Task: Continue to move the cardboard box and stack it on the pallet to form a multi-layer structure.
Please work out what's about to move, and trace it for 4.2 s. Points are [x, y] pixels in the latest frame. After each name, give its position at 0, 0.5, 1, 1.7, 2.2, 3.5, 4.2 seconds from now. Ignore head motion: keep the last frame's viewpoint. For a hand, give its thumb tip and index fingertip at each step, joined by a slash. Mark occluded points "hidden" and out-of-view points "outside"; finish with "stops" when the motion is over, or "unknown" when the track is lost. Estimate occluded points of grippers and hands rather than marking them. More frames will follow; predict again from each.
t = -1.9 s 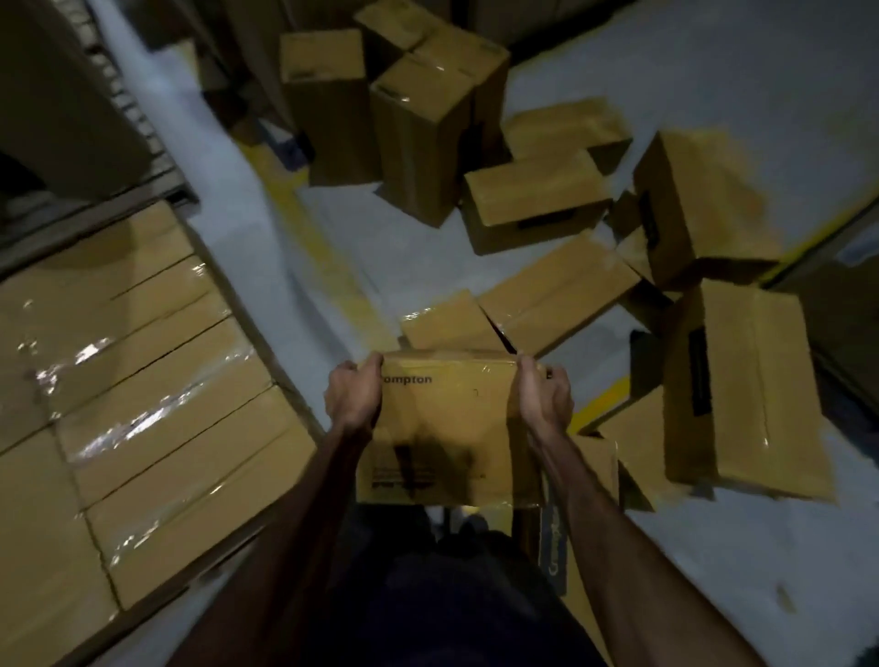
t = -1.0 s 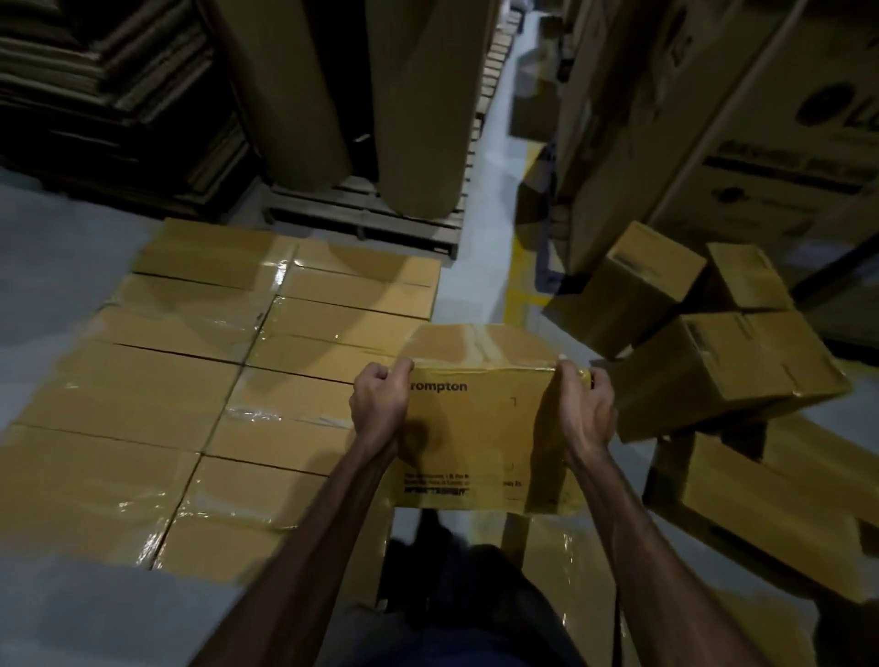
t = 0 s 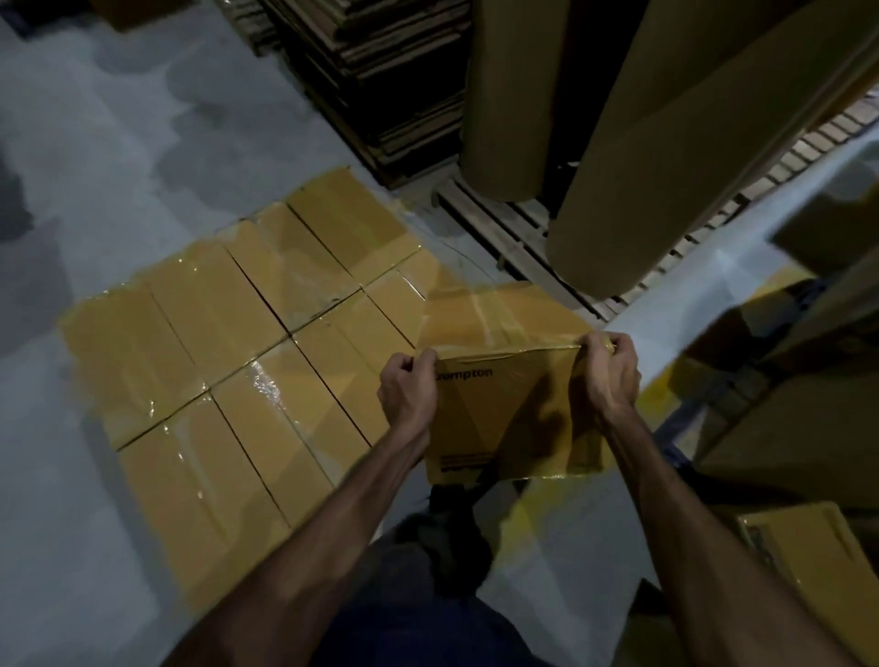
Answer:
taped brown cardboard box: [511, 382] [494, 288] [477, 276] [472, 296] stops
left hand: [426, 352]/[419, 373] [442, 315]/[436, 331] [469, 356]/[459, 344] [477, 381]/[464, 371] [476, 375]/[462, 377] [479, 382]/[463, 383] [479, 373]/[447, 365]
right hand: [589, 333]/[597, 336] [555, 255]/[551, 252] [545, 271]/[535, 265] [541, 310]/[533, 301] [544, 320]/[535, 314] [555, 328]/[541, 320] [561, 335]/[551, 325]

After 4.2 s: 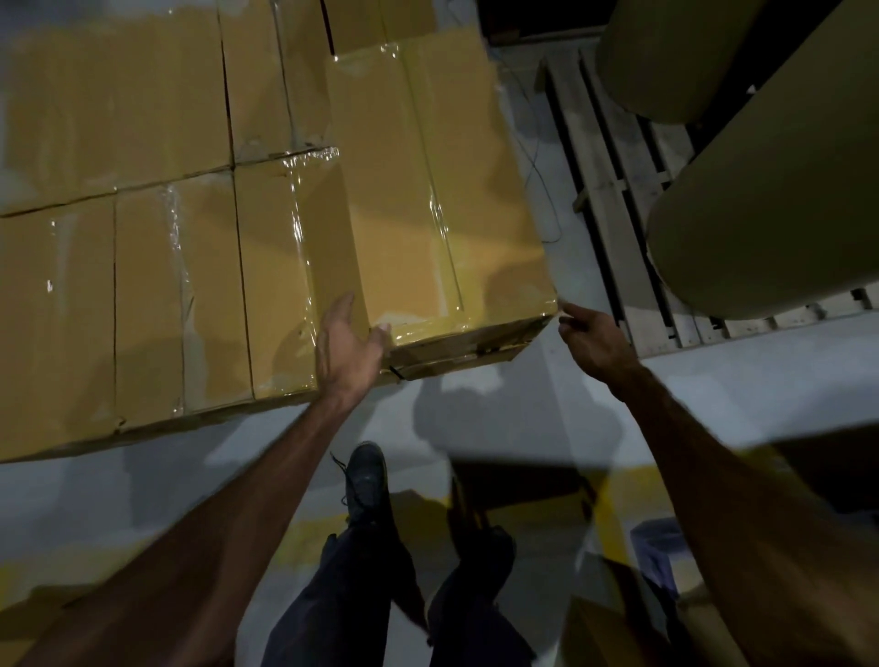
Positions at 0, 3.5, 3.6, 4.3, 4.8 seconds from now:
taped brown cardboard box: [439, 195] [403, 232] [406, 231] [436, 224] [432, 198]
left hand: [385, 325]/[346, 289] [475, 57]/[444, 26] [467, 64]/[435, 31] [408, 246]/[383, 216] [409, 323]/[360, 290]
right hand: [562, 330]/[560, 307] [471, 108]/[461, 133] [475, 89]/[461, 121] [498, 189]/[498, 219] [525, 289]/[528, 293]

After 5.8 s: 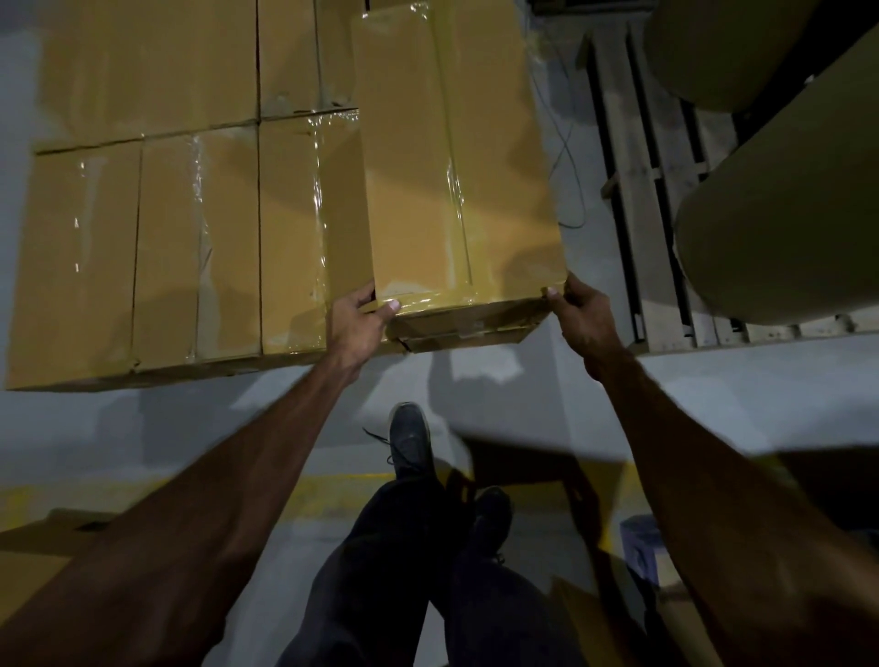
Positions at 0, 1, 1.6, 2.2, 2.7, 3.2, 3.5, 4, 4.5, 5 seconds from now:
taped brown cardboard box: [34, 567] [34, 567] [34, 567] [34, 567] [34, 567] [34, 567] [34, 567] [34, 567] [34, 567] [59, 601]
left hand: [398, 303]/[379, 282] [396, 301]/[373, 281] [394, 317]/[372, 304] [155, 488]/[154, 426] outside outside outside outside outside outside
right hand: [547, 288]/[546, 289] [547, 289]/[549, 280] [569, 331]/[591, 324] [397, 487]/[434, 425] outside/[16, 360] outside outside outside [17, 649]/[59, 600] [117, 595]/[126, 598]

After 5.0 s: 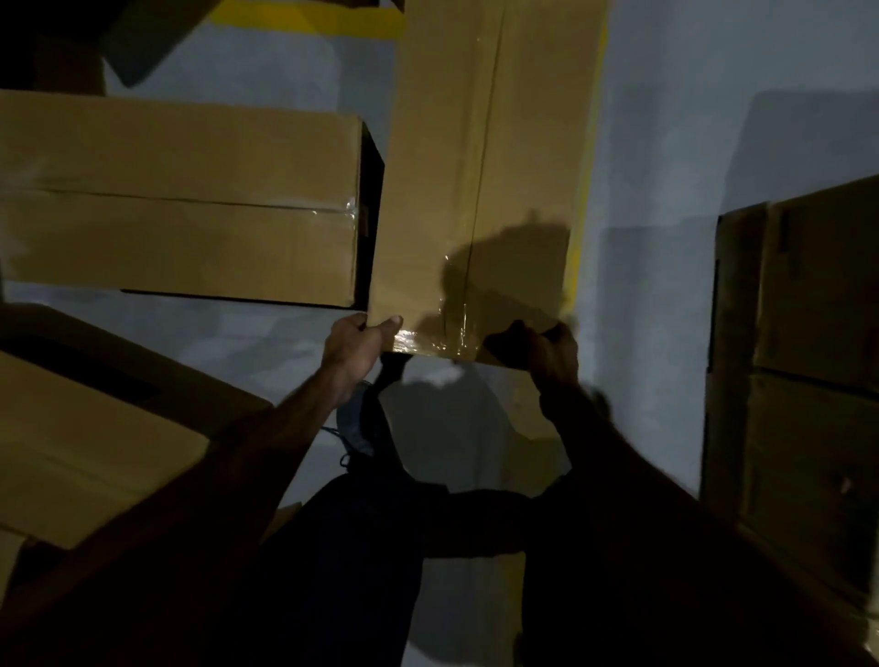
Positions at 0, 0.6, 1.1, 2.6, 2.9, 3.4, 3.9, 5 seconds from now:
taped brown cardboard box: [483, 172] [781, 491] hidden outside outside outside outside outside

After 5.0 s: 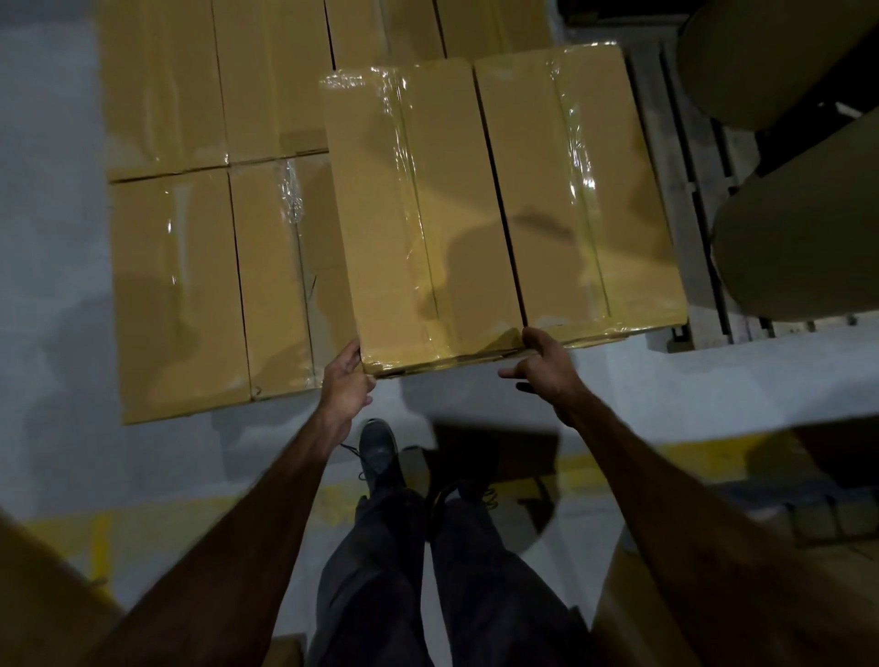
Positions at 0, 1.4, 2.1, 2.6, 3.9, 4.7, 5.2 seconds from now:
taped brown cardboard box: [580, 193] [580, 193] [580, 193] [580, 193] [580, 193] [580, 193] [578, 215]
taped brown cardboard box: [419, 213] [423, 217] [425, 219] [426, 220] [425, 244] stops
left hand: [370, 387]/[361, 339] [371, 394]/[360, 342] [376, 374]/[362, 327] [376, 359]/[368, 345] [376, 161]/[355, 150] [375, 173]/[351, 156] [386, 149]/[332, 136]
right hand: [519, 373]/[523, 334] [501, 374]/[518, 339] [539, 384]/[534, 338] [543, 374]/[526, 340] [496, 183]/[496, 143] [525, 167]/[520, 147] [566, 149]/[601, 120]

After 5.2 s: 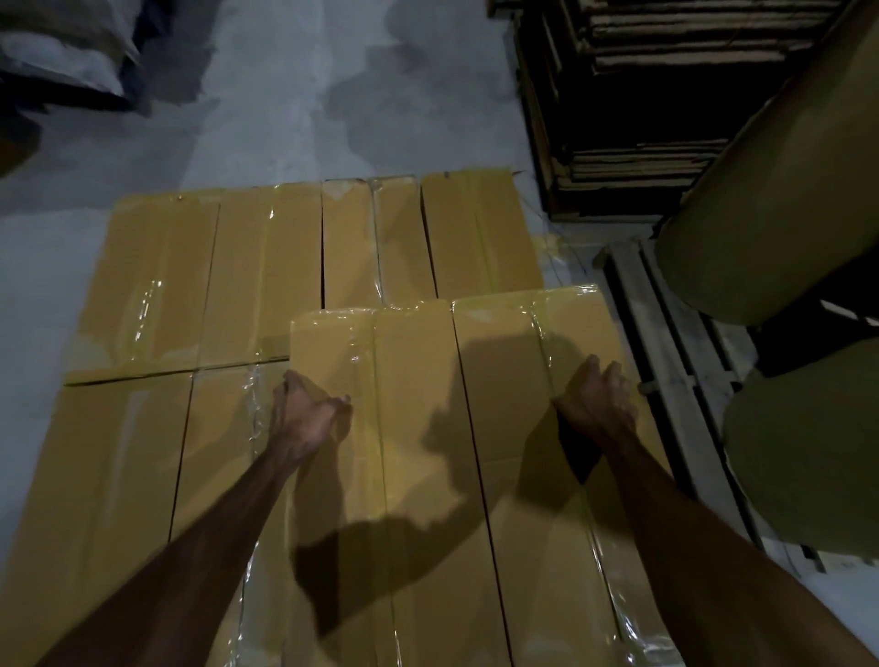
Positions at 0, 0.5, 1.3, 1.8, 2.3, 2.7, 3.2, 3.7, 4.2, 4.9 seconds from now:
left hand: [349, 397]/[293, 376] [354, 398]/[286, 369] [354, 507]/[281, 462] [352, 573]/[279, 521] [349, 619]/[306, 562] outside outside unknown
right hand: [551, 401]/[587, 370] [567, 399]/[613, 372] [596, 483]/[640, 462] [632, 540]/[650, 512] [680, 624]/[684, 587] outside outside unknown

